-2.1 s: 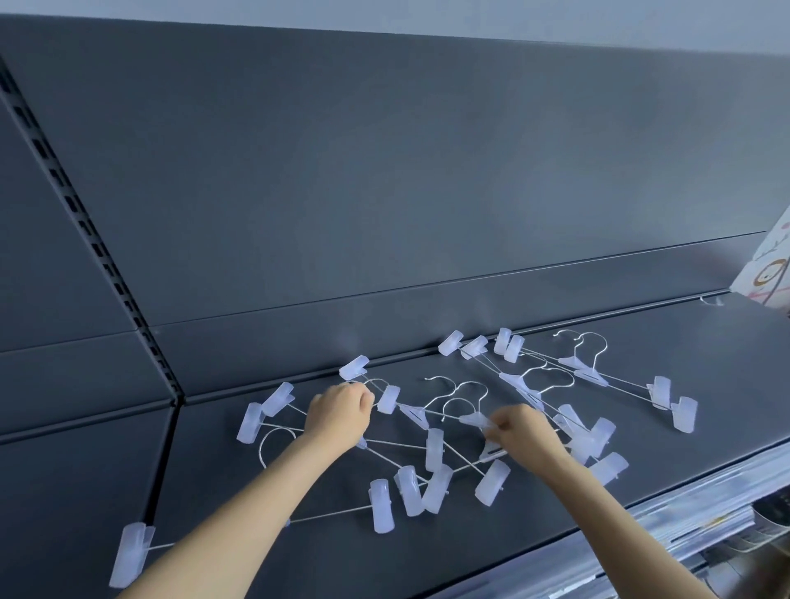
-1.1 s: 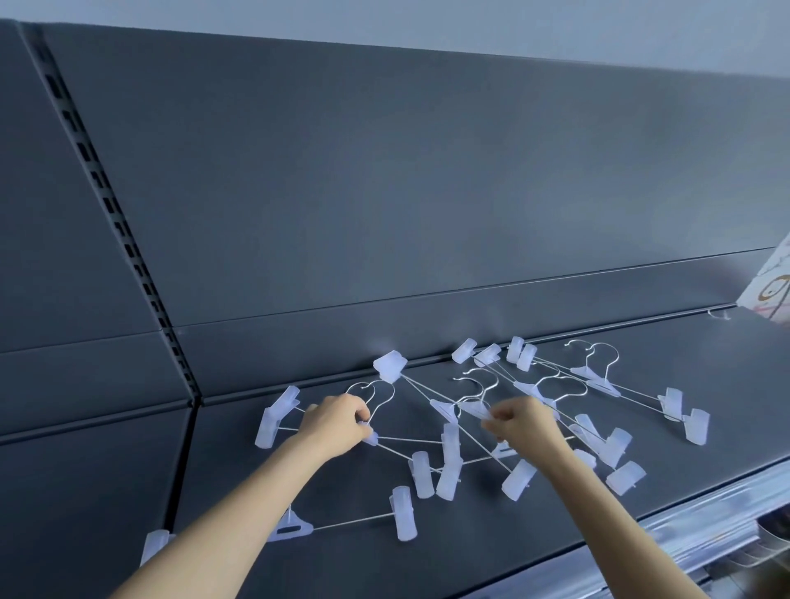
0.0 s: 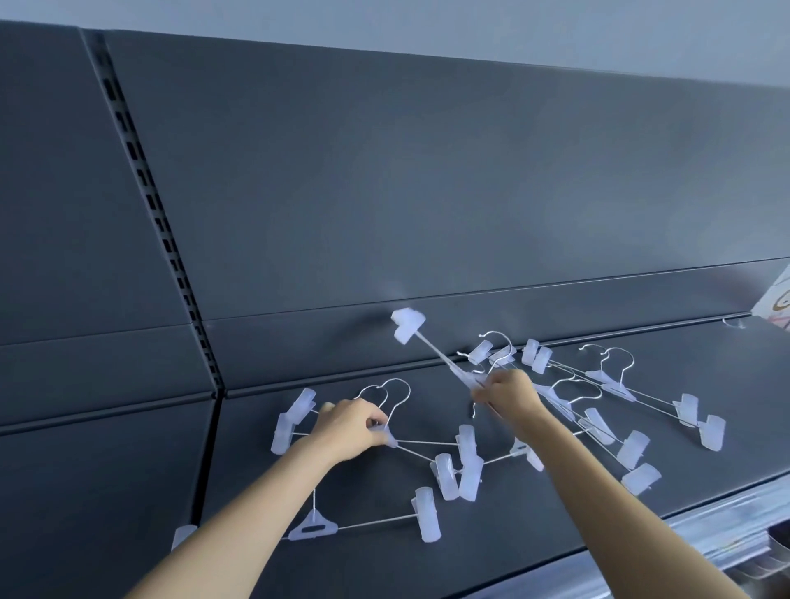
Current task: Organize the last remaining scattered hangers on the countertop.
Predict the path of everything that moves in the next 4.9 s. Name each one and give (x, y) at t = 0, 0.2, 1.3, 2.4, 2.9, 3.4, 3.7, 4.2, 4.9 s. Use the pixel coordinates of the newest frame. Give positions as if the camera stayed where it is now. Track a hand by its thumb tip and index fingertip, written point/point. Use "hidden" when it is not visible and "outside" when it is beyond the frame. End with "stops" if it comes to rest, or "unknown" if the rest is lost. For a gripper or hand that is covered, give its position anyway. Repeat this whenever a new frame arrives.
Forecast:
clip hanger with translucent clips: (314, 527) (314, 527) (200, 516) outside outside outside outside outside outside
pair of clip hangers: (473, 382) (469, 375) (375, 434) outside outside outside outside outside outside
left hand: (398, 433)/(373, 439) (383, 411)/(380, 400) (186, 517)/(180, 536) outside outside outside outside outside outside
right hand: (479, 398)/(495, 396) (473, 393)/(490, 391) (382, 446)/(408, 451) outside outside outside outside outside outside

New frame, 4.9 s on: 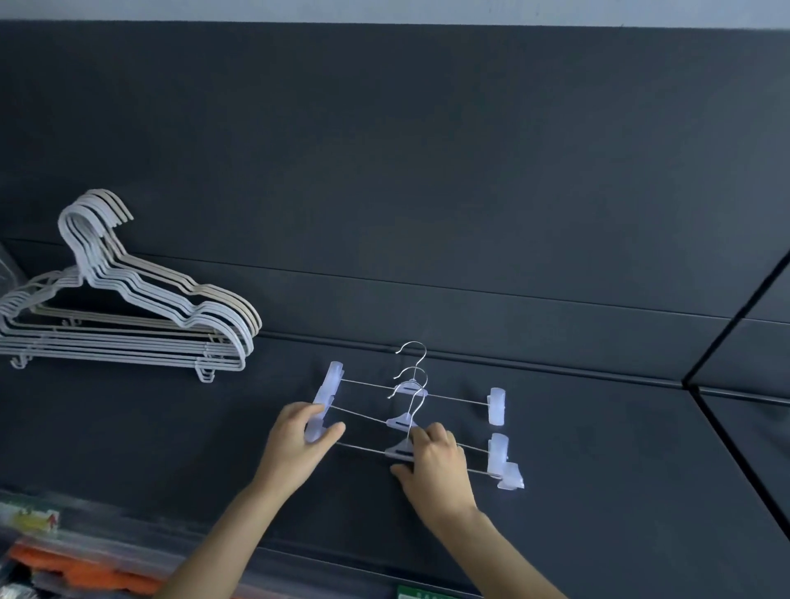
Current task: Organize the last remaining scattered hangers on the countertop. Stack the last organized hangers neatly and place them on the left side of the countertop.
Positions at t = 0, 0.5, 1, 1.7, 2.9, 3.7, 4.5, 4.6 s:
left hand: (339, 423)/(326, 404) (413, 456)/(400, 445) (400, 460)/(400, 443) (358, 441)/(333, 426) (410, 441)/(401, 429) outside outside outside
right hand: (397, 462)/(412, 440) (505, 462)/(505, 473) (494, 485)/(501, 470) (422, 466)/(419, 443) (530, 481)/(525, 458) outside outside outside

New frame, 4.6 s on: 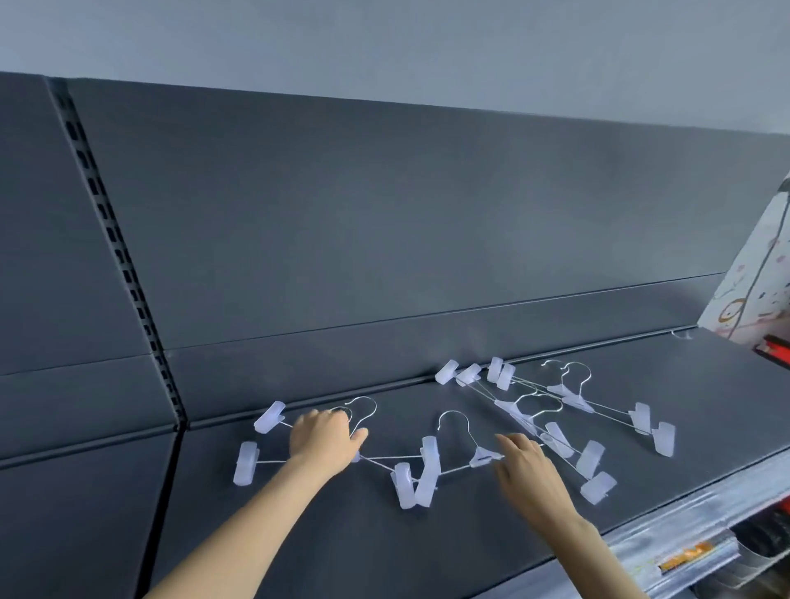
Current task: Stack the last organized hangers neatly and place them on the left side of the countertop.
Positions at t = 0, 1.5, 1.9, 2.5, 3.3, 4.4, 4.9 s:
pair of clip hangers: (344, 453) (328, 453) (322, 438) (363, 478) (350, 472) outside hidden
clip hanger with translucent clips: (485, 458) (489, 437) (490, 448) (536, 372) (489, 407) outside outside
left hand: (356, 423)/(341, 439) (320, 415)/(319, 426) (310, 408)/(318, 413) (361, 439)/(369, 446) (349, 428)/(358, 441) outside unknown
right hand: (496, 450)/(494, 431) (488, 431)/(498, 441) (487, 440)/(500, 447) (533, 371)/(542, 374) (489, 408)/(496, 410) outside outside

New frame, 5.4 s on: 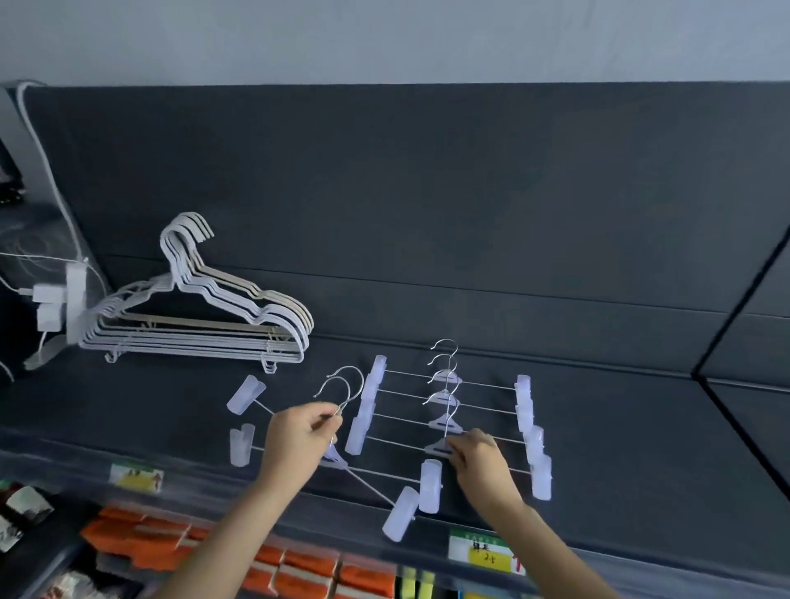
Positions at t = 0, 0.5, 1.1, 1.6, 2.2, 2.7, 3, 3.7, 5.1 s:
pair of clip hangers: (331, 458) (362, 456) (449, 450) (601, 431) (672, 391) (682, 408) (660, 416) (641, 413) (639, 416)
left hand: (336, 418)/(341, 418) (364, 417)/(368, 430) (456, 404)/(461, 413) (606, 383)/(597, 397) (606, 386)/(599, 394) (641, 405)/(627, 386) (594, 468)/(603, 450) (558, 413)/(570, 410) outside
right hand: (460, 451)/(447, 452) (461, 444)/(455, 441) (521, 432)/(527, 453) (642, 431)/(642, 450) (694, 403)/(702, 420) (723, 438)/(738, 445) (718, 457)/(708, 431) (724, 429)/(722, 395) outside

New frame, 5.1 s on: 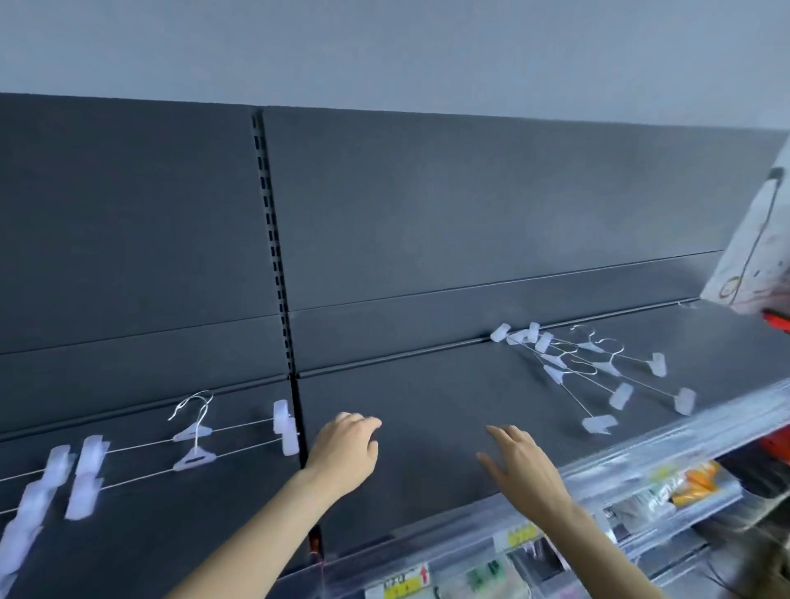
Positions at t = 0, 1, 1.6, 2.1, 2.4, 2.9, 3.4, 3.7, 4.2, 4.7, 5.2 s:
pair of clip hangers: (554, 367) (554, 367) (551, 372) (539, 377) (553, 375) (546, 379) (471, 439) (311, 556) outside (117, 550) (213, 506)
clip hanger with translucent clips: (607, 368) (607, 368) (611, 365) (614, 361) (628, 358) (615, 357) (544, 373) (435, 429) (242, 501) (206, 481) (206, 481)
left hand: (370, 430)/(377, 415) (561, 353)/(557, 363) (589, 378)/(564, 359) (567, 373)/(557, 364) (566, 363)/(574, 365) (535, 352)/(553, 361) (452, 402)/(471, 416) (296, 491)/(310, 512) outside (105, 494)/(110, 516) (210, 462)/(209, 471)
right hand: (477, 443)/(485, 415) (662, 382)/(657, 374) (618, 367)/(633, 370) (620, 367)/(634, 364) (634, 361)/(633, 364) (613, 364)/(614, 362) (537, 379)/(543, 381) (432, 431)/(442, 438) (251, 493)/(268, 497) (237, 445)/(252, 465) (299, 430)/(312, 447)

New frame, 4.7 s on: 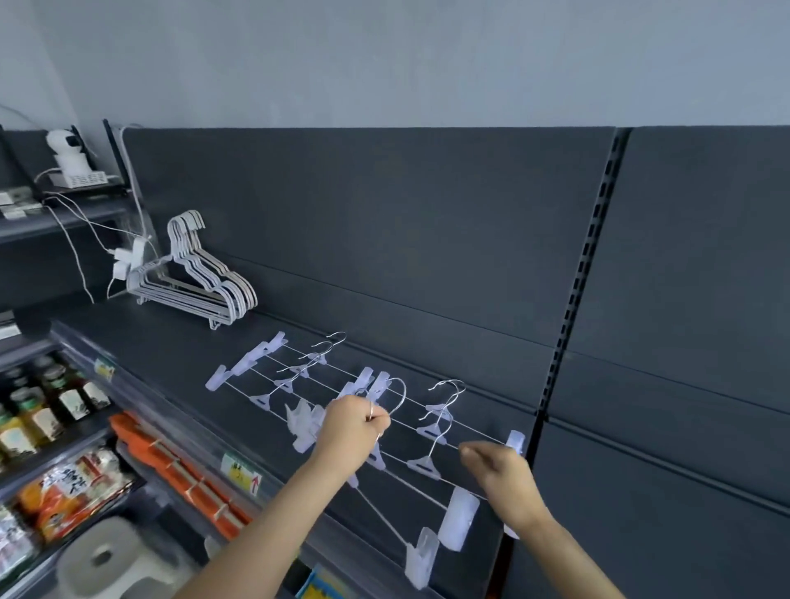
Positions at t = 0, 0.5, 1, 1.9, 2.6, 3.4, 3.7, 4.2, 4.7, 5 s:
pair of clip hangers: (364, 466) (426, 485) (417, 487) (402, 482) (410, 472) (391, 473) (393, 473) (398, 478) hidden hidden
clip hanger with translucent clips: (425, 467) (425, 467) (425, 467) (421, 449) (422, 441) (422, 441) (422, 441) (422, 441) hidden hidden
left hand: (374, 421)/(370, 440) (440, 447)/(436, 456) (392, 483)/(392, 447) (372, 495)/(371, 489) (383, 472)/(381, 481) (372, 483)/(365, 491) (376, 483)/(385, 478) (510, 503)/(522, 480) outside outside
right hand: (464, 450)/(468, 478) (523, 479)/(528, 505) (473, 498)/(488, 510) (510, 497)/(514, 487) (521, 511)/(522, 508) (514, 509)/(501, 494) (517, 511)/(510, 492) outside/(690, 584) outside outside

